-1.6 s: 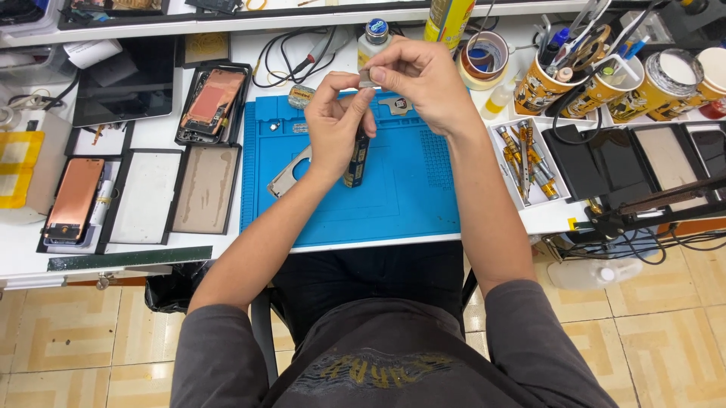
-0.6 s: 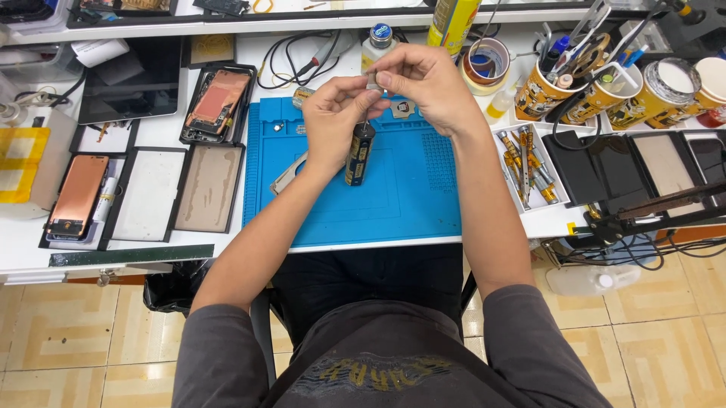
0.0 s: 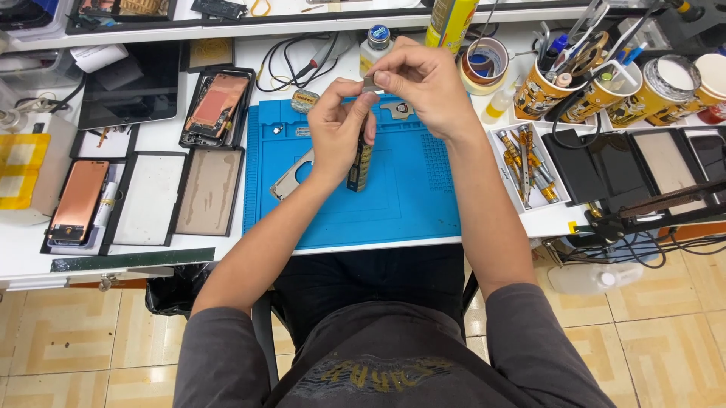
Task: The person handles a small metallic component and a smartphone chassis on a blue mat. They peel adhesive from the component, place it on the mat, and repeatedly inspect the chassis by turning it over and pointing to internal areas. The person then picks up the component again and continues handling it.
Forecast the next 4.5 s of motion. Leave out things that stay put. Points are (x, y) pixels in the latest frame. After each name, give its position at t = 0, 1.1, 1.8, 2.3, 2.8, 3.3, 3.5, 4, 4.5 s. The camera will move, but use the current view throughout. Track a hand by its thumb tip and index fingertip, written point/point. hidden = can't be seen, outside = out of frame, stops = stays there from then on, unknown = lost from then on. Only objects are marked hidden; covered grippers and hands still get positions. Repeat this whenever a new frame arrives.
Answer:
black and gold rotary glue remover tool: (361, 161) (360, 154) (361, 165) (359, 168) (353, 161) (353, 162) (354, 162) (357, 155) (401, 138)
small metal razor blade: (371, 82) (375, 81) (373, 84) (392, 60) (400, 105) (406, 142) hidden hidden hidden
left hand: (370, 97)/(368, 93) (380, 99)/(373, 91) (372, 98)/(370, 97) (377, 100)/(379, 89) (350, 74)/(352, 79) (369, 90)/(384, 90) (373, 93)/(386, 95) (327, 63)/(338, 54) (338, 179)/(302, 124)
right hand: (373, 76)/(369, 72) (377, 78)/(375, 74) (373, 75)/(372, 74) (394, 54)/(395, 52) (239, 250)/(216, 233) (403, 139)/(399, 138) (419, 150)/(417, 149) (344, 152)/(328, 121) (376, 113)/(375, 92)

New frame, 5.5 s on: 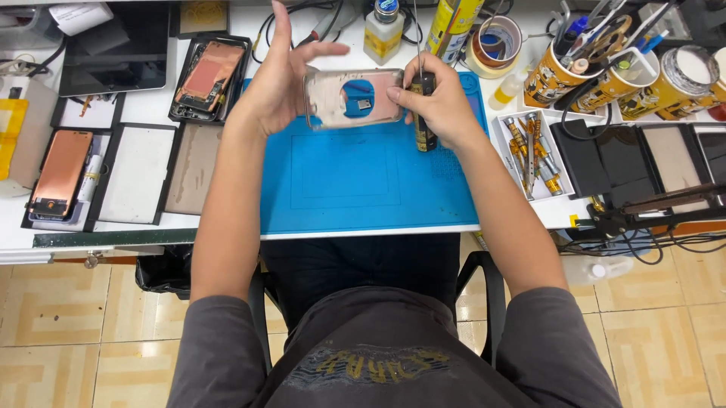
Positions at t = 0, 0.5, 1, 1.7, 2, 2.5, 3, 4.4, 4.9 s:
black and gold rotary glue remover tool: (424, 113) (426, 80) (384, 117) (384, 118) (385, 118) (383, 118) (382, 120) (381, 127) (380, 129)
smartphone chassis with round cutout: (355, 99) (355, 89) (344, 79) stops
left hand: (272, 13)/(352, 52) (333, 43)/(387, 75) (323, 39)/(354, 12) (332, 41)/(382, 57) (332, 41)/(380, 53) (331, 40)/(380, 54) (328, 38)/(379, 53) (327, 40)/(376, 51) (323, 40)/(368, 35)
right hand: (388, 89)/(407, 85) (400, 76)/(411, 67) (368, 122)/(354, 77) (366, 124)/(353, 80) (368, 123)/(354, 81) (367, 125)/(351, 81) (367, 126)/(352, 82) (366, 133)/(345, 92) (363, 137)/(345, 91)

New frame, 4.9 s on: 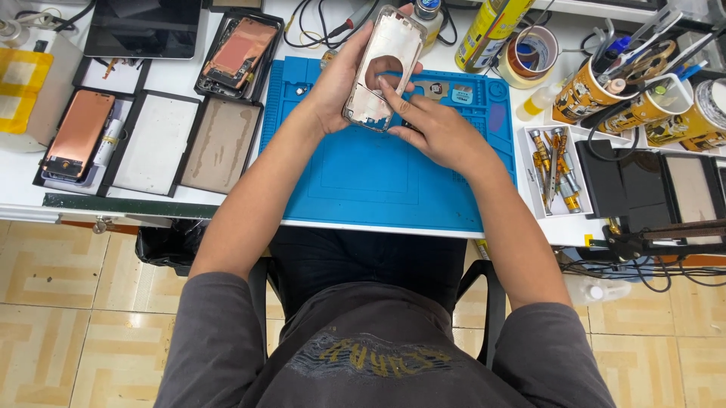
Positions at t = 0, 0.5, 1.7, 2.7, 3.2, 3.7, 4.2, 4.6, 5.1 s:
black and gold rotary glue remover tool: (411, 126) (411, 129) (399, 139) (400, 141) (396, 140) stops
smartphone chassis with round cutout: (383, 69) (384, 68) (370, 50) (361, 44) (358, 42) (358, 43) (356, 42) (354, 43) (369, 44)
left hand: (370, 27)/(413, 29) (370, 26)/(415, 30) (339, 15)/(391, 4) (324, 16)/(375, 3) (320, 15)/outside (320, 15)/(374, 5) (317, 15)/(369, 2) (315, 19)/(366, 8) (338, 19)/(387, 8)
right hand: (392, 132)/(382, 83) (391, 135)/(376, 92) (382, 144)/(365, 103) (383, 147)/(365, 106) (379, 147)/(363, 105) (376, 145)/(364, 100) (376, 146)/(361, 103) (370, 146)/(359, 101) (373, 142)/(366, 96)

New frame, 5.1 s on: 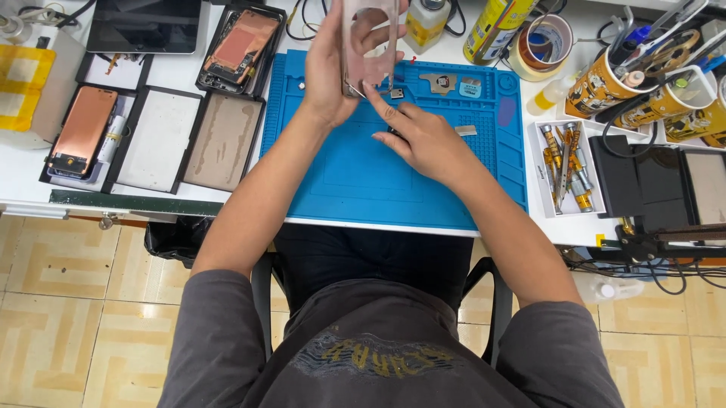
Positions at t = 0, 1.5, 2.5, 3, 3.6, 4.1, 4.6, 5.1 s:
black and gold rotary glue remover tool: (396, 133) (400, 131) (403, 127) (402, 128) (401, 130) (398, 129) (408, 119) (417, 114)
smartphone chassis with round cutout: (370, 35) (380, 72) (383, 70) (383, 69) (383, 68) (383, 69) (384, 69) (389, 70)
left hand: (337, 9)/outside (381, 35)/(411, 50) (380, 33)/(417, 42) (381, 33)/(412, 35) (378, 30)/(415, 33) (379, 29)/(417, 37) (365, 11)/(415, 25) (367, 8)/(422, 26)
right hand: (377, 137)/(368, 90) (380, 137)/(370, 88) (380, 131)/(375, 79) (381, 134)/(374, 83) (380, 136)/(373, 84) (378, 137)/(371, 83) (386, 123)/(386, 69) (390, 116)/(398, 57)

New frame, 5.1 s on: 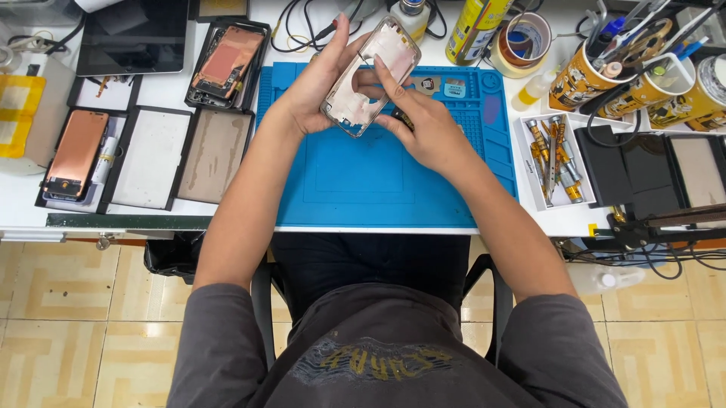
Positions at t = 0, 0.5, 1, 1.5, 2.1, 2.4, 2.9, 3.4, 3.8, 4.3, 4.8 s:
black and gold rotary glue remover tool: (403, 118) (409, 111) (420, 105) (423, 103) (398, 138) (390, 132) (388, 134) stops
smartphone chassis with round cutout: (371, 77) (373, 79) (375, 80) (374, 82) (364, 67) (364, 56) (363, 56) (365, 58) (367, 58) (364, 59) (365, 64)
left hand: (345, 19)/(401, 33) (350, 21)/(403, 35) (350, 17)/(406, 39) (349, 20)/(405, 39) (355, 34)/(395, 45) (345, 25)/(382, 11) (341, 25)/(380, 11) (347, 28)/(391, 23) (347, 29)/(391, 24) (345, 28)/(387, 25) (349, 31)/(394, 34)
right hand: (376, 121)/(380, 64) (387, 113)/(387, 58) (394, 102)/(401, 46) (397, 97)/(406, 42) (375, 148)/(358, 95) (368, 139)/(358, 89) (365, 139)/(356, 90) (363, 140)/(352, 91) (365, 140)/(354, 91) (364, 146)/(351, 99) (367, 149)/(349, 104)

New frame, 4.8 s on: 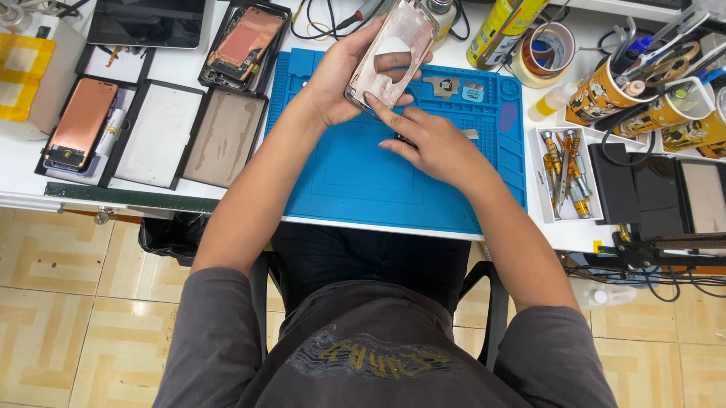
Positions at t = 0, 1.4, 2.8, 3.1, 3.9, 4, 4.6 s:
smartphone chassis with round cutout: (391, 59) (390, 58) (376, 48) (375, 48) (369, 48) (369, 48) (363, 40)
left hand: (380, 23)/(423, 31) (377, 21)/(419, 28) (369, 12)/(415, 23) (363, 12)/(408, 21) (358, 12)/(398, 18) (358, 11)/(398, 18) (348, 6)/(389, 12)

